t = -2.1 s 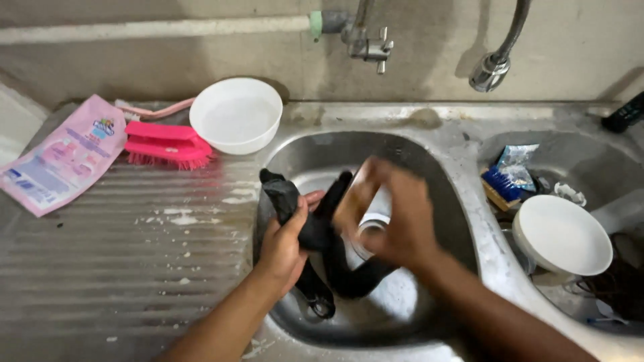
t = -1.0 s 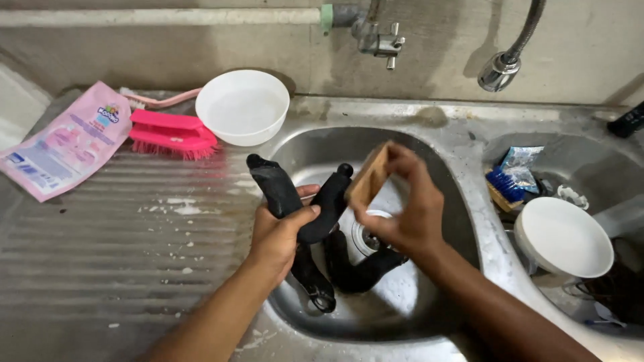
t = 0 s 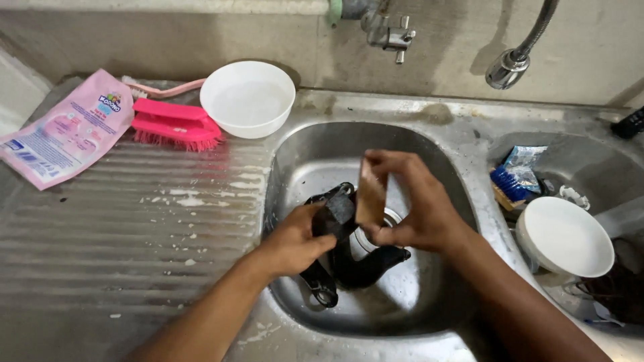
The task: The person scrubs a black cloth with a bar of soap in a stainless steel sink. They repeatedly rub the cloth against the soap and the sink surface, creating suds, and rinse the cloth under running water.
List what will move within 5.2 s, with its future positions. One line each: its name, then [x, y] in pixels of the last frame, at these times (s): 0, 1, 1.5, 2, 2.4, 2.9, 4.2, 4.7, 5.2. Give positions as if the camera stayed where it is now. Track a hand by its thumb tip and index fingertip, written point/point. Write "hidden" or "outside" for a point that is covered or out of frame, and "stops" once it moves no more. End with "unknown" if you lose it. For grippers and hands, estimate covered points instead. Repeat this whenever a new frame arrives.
black curved V-shaped piece: [334, 219] [330, 219] [323, 221] [328, 215] [328, 222] [326, 221] [309, 209] [336, 214] [333, 218]
wooden scrub brush: [370, 193] [364, 200] [355, 221] [361, 218] [393, 172] [364, 199] [408, 159] [261, 101] [247, 110]
left hand: [343, 238]/[346, 227] [332, 238]/[328, 212] [328, 248]/[338, 233] [328, 238]/[339, 226] [337, 207]/[340, 207] [335, 202]/[333, 203] [317, 186]/[315, 190] [347, 203]/[343, 179] [356, 249]/[343, 182]
right hand: [364, 228]/[374, 172] [359, 234]/[364, 176] [351, 263]/[353, 178] [353, 259]/[362, 167] [378, 203]/[403, 136] [359, 230]/[372, 164] [395, 166]/[434, 136] [246, 118]/[261, 79] [240, 117]/[259, 114]

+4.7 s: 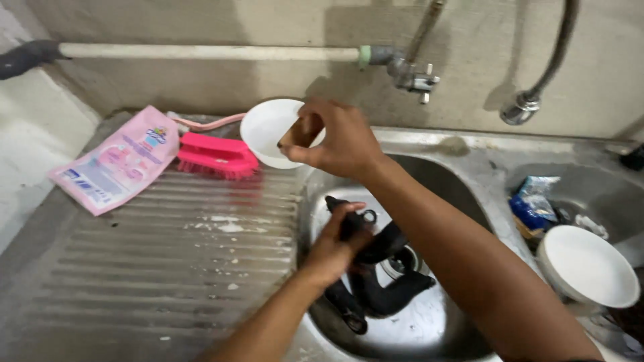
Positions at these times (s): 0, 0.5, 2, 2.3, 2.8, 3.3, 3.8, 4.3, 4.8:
black curved V-shaped piece: [364, 239] [364, 243] [376, 246] [378, 250] [377, 250] [386, 259] [387, 249] [384, 256] [389, 256]
wooden scrub brush: [300, 134] [280, 140] [417, 209] [431, 197] [435, 199] [426, 208] [429, 210] [435, 201] [424, 201]
left hand: [375, 229]/[370, 206] [389, 274]/[372, 208] [399, 280]/[380, 207] [396, 284]/[383, 216] [394, 286]/[381, 217] [404, 297]/[391, 215] [370, 231]/[387, 211] [369, 232]/[380, 212] [371, 233]/[387, 212]
right hand: [287, 149]/[300, 115] [274, 146]/[290, 143] [400, 237]/[434, 188] [416, 207]/[449, 187] [422, 215]/[455, 195] [410, 228]/[442, 194] [414, 238]/[452, 191] [418, 213]/[453, 190] [408, 218]/[446, 189]

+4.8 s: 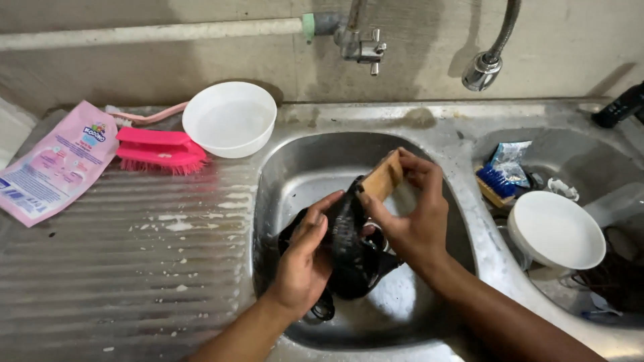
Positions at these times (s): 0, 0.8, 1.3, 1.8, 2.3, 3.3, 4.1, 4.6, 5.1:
black curved V-shaped piece: [346, 239] [334, 244] [341, 245] [343, 241] [335, 231] [321, 208] [316, 235] [319, 242] [332, 247]
wooden scrub brush: [381, 179] [356, 208] [384, 181] [385, 182] [382, 189] [353, 213] [362, 197] [382, 181] [388, 178]
left hand: [324, 217]/[344, 193] [319, 212]/[340, 193] [326, 216]/[341, 198] [331, 233]/[331, 197] [324, 239]/[321, 212] [320, 215]/[342, 193] [302, 207]/[326, 196] [309, 222]/[319, 206] [316, 217]/[336, 210]
right hand: [366, 197]/[403, 164] [346, 235]/[379, 171] [367, 199]/[402, 165] [370, 200]/[403, 163] [368, 208]/[399, 172] [343, 232]/[369, 198] [346, 221]/[374, 188] [364, 199]/[398, 172] [374, 193]/[404, 167]

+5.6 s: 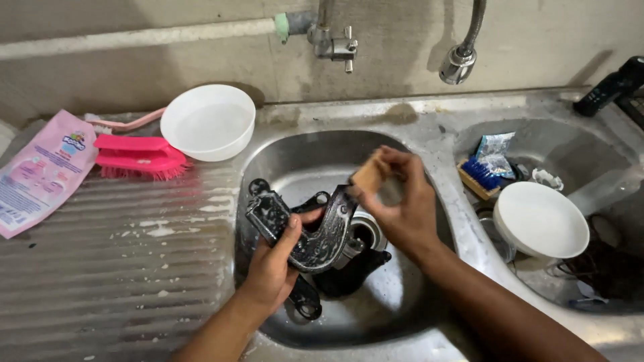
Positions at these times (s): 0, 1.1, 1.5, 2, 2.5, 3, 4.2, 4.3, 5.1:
black curved V-shaped piece: [314, 249] [308, 238] [310, 237] [333, 236] [341, 252] [333, 222] [321, 243] [326, 235] [302, 220]
wooden scrub brush: [368, 175] [346, 208] [352, 200] [366, 186] [373, 187] [378, 182] [377, 186] [368, 190] [326, 225]
left hand: [297, 219]/[319, 213] [294, 222]/[315, 201] [338, 254]/[329, 211] [314, 259]/[328, 206] [315, 266]/[335, 212] [344, 250]/[325, 210] [304, 215]/[308, 216] [314, 227]/[301, 216] [264, 202]/[303, 211]
right hand: [353, 192]/[384, 158] [336, 243]/[361, 192] [340, 232]/[367, 173] [353, 206]/[378, 157] [358, 209]/[387, 162] [363, 203]/[389, 162] [371, 198]/[383, 170] [363, 205]/[372, 176] [325, 234]/[336, 206]

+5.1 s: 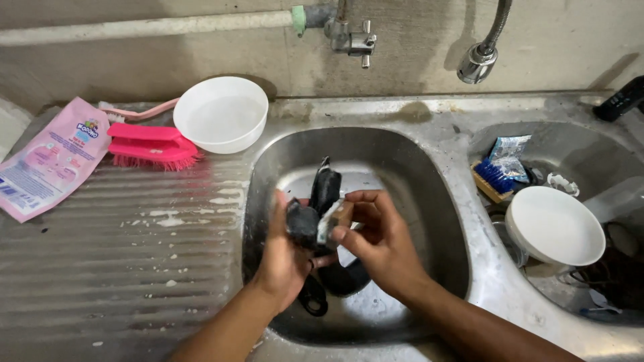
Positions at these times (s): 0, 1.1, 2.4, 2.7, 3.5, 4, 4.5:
black curved V-shaped piece: [312, 216] [321, 199] [315, 203] [316, 207] [329, 205] [330, 218] [327, 230]
wooden scrub brush: [336, 222] [357, 205] [353, 204] [343, 224] [357, 210] [364, 200] [354, 222]
left hand: [275, 197]/[313, 208] [311, 215]/[296, 196] [304, 212]/[308, 215] [302, 216]/[311, 215] [324, 226]/[332, 242] [317, 235]/[338, 234] [316, 240]/[319, 260]
right hand: [335, 231]/[347, 203] [344, 225]/[369, 182] [336, 231]/[366, 189] [333, 268]/[370, 195] [344, 247]/[377, 178] [353, 229]/[379, 171] [345, 260]/[366, 187]

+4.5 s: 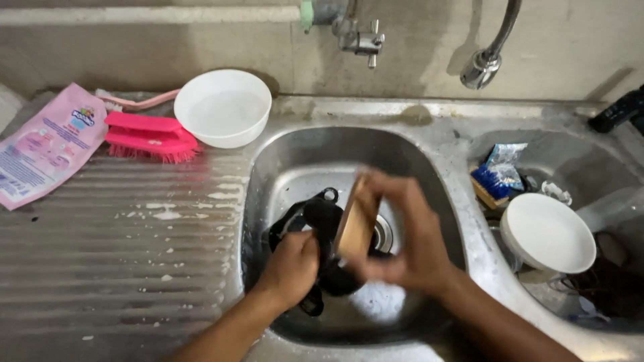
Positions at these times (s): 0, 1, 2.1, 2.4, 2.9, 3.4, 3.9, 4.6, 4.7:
black curved V-shaped piece: [326, 229] [331, 229] [330, 234] [341, 244] [327, 241] [316, 243] [334, 232] [316, 239] [323, 241]
wooden scrub brush: [356, 221] [361, 233] [366, 211] [387, 184] [355, 217] [334, 244] [375, 197] [337, 232] [347, 224]
left hand: [314, 239]/[316, 259] [319, 253]/[323, 262] [321, 221]/[321, 264] [327, 222]/[351, 270] [337, 275]/[344, 246] [328, 269]/[337, 254] [329, 260]/[334, 244] [346, 274]/[333, 227] [340, 272]/[333, 228]
right hand: [347, 260]/[370, 187] [360, 285]/[364, 199] [356, 239]/[380, 182] [372, 202]/[406, 161] [346, 241]/[366, 189] [323, 282]/[340, 204] [361, 220]/[390, 173] [327, 268]/[343, 206] [338, 256]/[359, 196]

